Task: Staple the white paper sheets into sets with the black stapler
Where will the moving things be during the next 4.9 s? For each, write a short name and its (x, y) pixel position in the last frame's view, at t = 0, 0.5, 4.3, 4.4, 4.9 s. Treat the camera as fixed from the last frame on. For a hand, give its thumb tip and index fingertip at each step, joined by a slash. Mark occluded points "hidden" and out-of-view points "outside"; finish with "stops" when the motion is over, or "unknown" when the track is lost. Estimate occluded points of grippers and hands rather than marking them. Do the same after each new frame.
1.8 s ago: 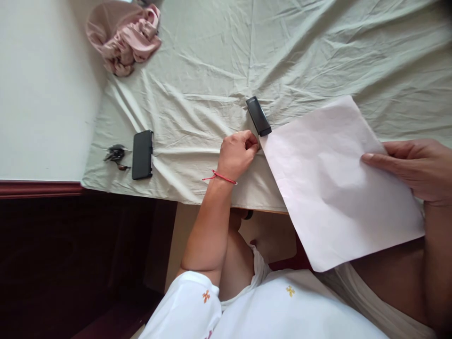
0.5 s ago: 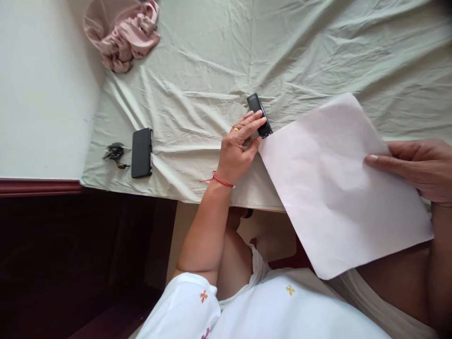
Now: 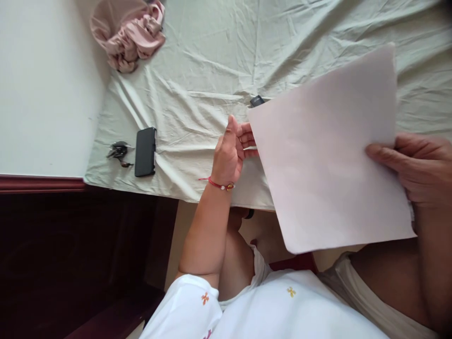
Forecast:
stack of white paper sheets: (335, 181) (318, 174) (335, 191) (337, 190) (331, 193)
left hand: (239, 115)/(261, 129) (272, 139)/(267, 140) (259, 147)/(261, 152) (259, 148)/(260, 152) (262, 150)/(263, 154)

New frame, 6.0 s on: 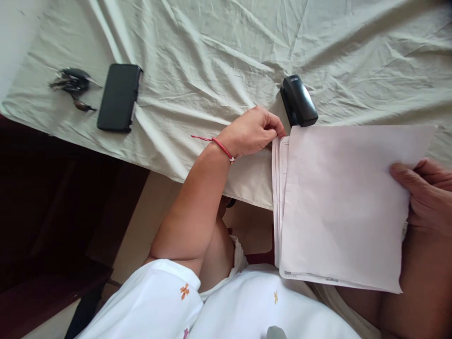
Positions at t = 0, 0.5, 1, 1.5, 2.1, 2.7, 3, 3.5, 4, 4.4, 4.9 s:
stack of white paper sheets: (347, 205) (345, 207) (345, 207) (343, 206) (344, 206) (339, 208) (341, 207) (341, 206) (338, 205) stops
left hand: (276, 138)/(285, 143) (282, 142)/(284, 144) (282, 140)/(282, 142) (279, 141)/(282, 140) (269, 143)/(281, 144) (268, 145)/(283, 140) (270, 144)/(282, 141) stops
right hand: (389, 168)/(391, 163) (385, 169)/(389, 165) (383, 169)/(390, 167) (380, 169)/(388, 168) (381, 168)/(390, 165) (375, 168)/(385, 162) stops

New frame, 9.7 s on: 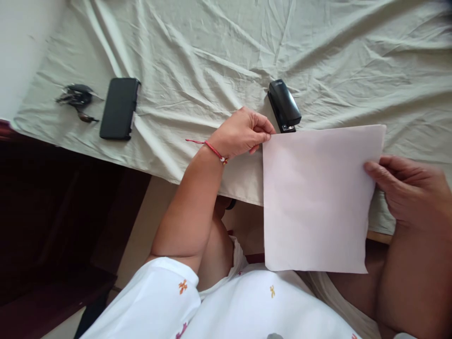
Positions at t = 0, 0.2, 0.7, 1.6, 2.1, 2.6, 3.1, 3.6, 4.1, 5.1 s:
stack of white paper sheets: (319, 200) (320, 192) (323, 191) (325, 191) (330, 192) (335, 190) (337, 188) (314, 187) (314, 190) (311, 191)
left hand: (269, 141)/(274, 141) (270, 139)/(276, 139) (270, 131)/(279, 132) (293, 125)/(305, 121) (293, 128)/(301, 126) (293, 125)/(302, 124) (278, 100)/(280, 112) (282, 141)/(262, 142) (280, 138)/(265, 139) (262, 139)/(269, 136)
right hand: (363, 165)/(360, 160) (367, 167)/(365, 161) (366, 164)/(370, 162) (368, 166)/(374, 162) (375, 167)/(381, 164) (377, 165)/(386, 163) (388, 163)/(400, 159) (355, 157)/(360, 155) (353, 160)/(358, 148) (350, 162)/(352, 152)

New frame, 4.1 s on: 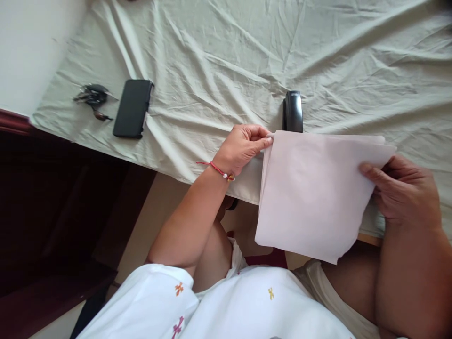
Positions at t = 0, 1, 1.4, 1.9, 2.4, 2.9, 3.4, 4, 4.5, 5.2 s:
left hand: (288, 142)/(272, 142) (269, 143)/(276, 140) (277, 141)/(282, 143) (283, 146)/(272, 148) (276, 140)/(273, 139) (283, 132)/(273, 146) (287, 143)/(277, 149) (295, 133)/(270, 151) (264, 143)/(262, 148) (274, 146)/(260, 151)
right hand: (357, 166)/(362, 155) (354, 168)/(357, 158) stops

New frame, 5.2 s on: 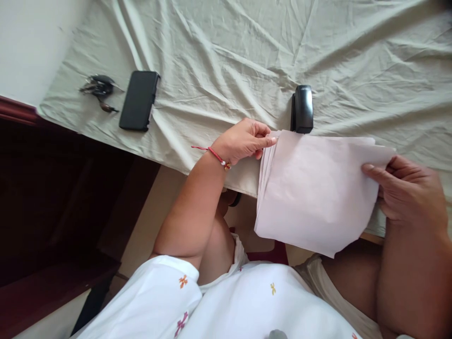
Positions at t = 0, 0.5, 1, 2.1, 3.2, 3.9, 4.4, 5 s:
stack of white paper sheets: (319, 192) (319, 190) (319, 189) (317, 191) (319, 190) (311, 189) (306, 185) (317, 182)
left hand: (283, 141)/(269, 146) (277, 139)/(267, 147) (280, 139)/(266, 147) (271, 141)/(270, 147) (268, 143)/(269, 147) (272, 143)/(272, 148) (272, 141)/(271, 145) (276, 136)/(269, 145)
right hand: (360, 166)/(364, 155) (362, 167)/(372, 157) (364, 165)/(375, 155) (367, 162)/(377, 158) (372, 158)/(378, 157) (360, 158)/(367, 153) (358, 164)/(366, 143) (353, 166)/(357, 186)

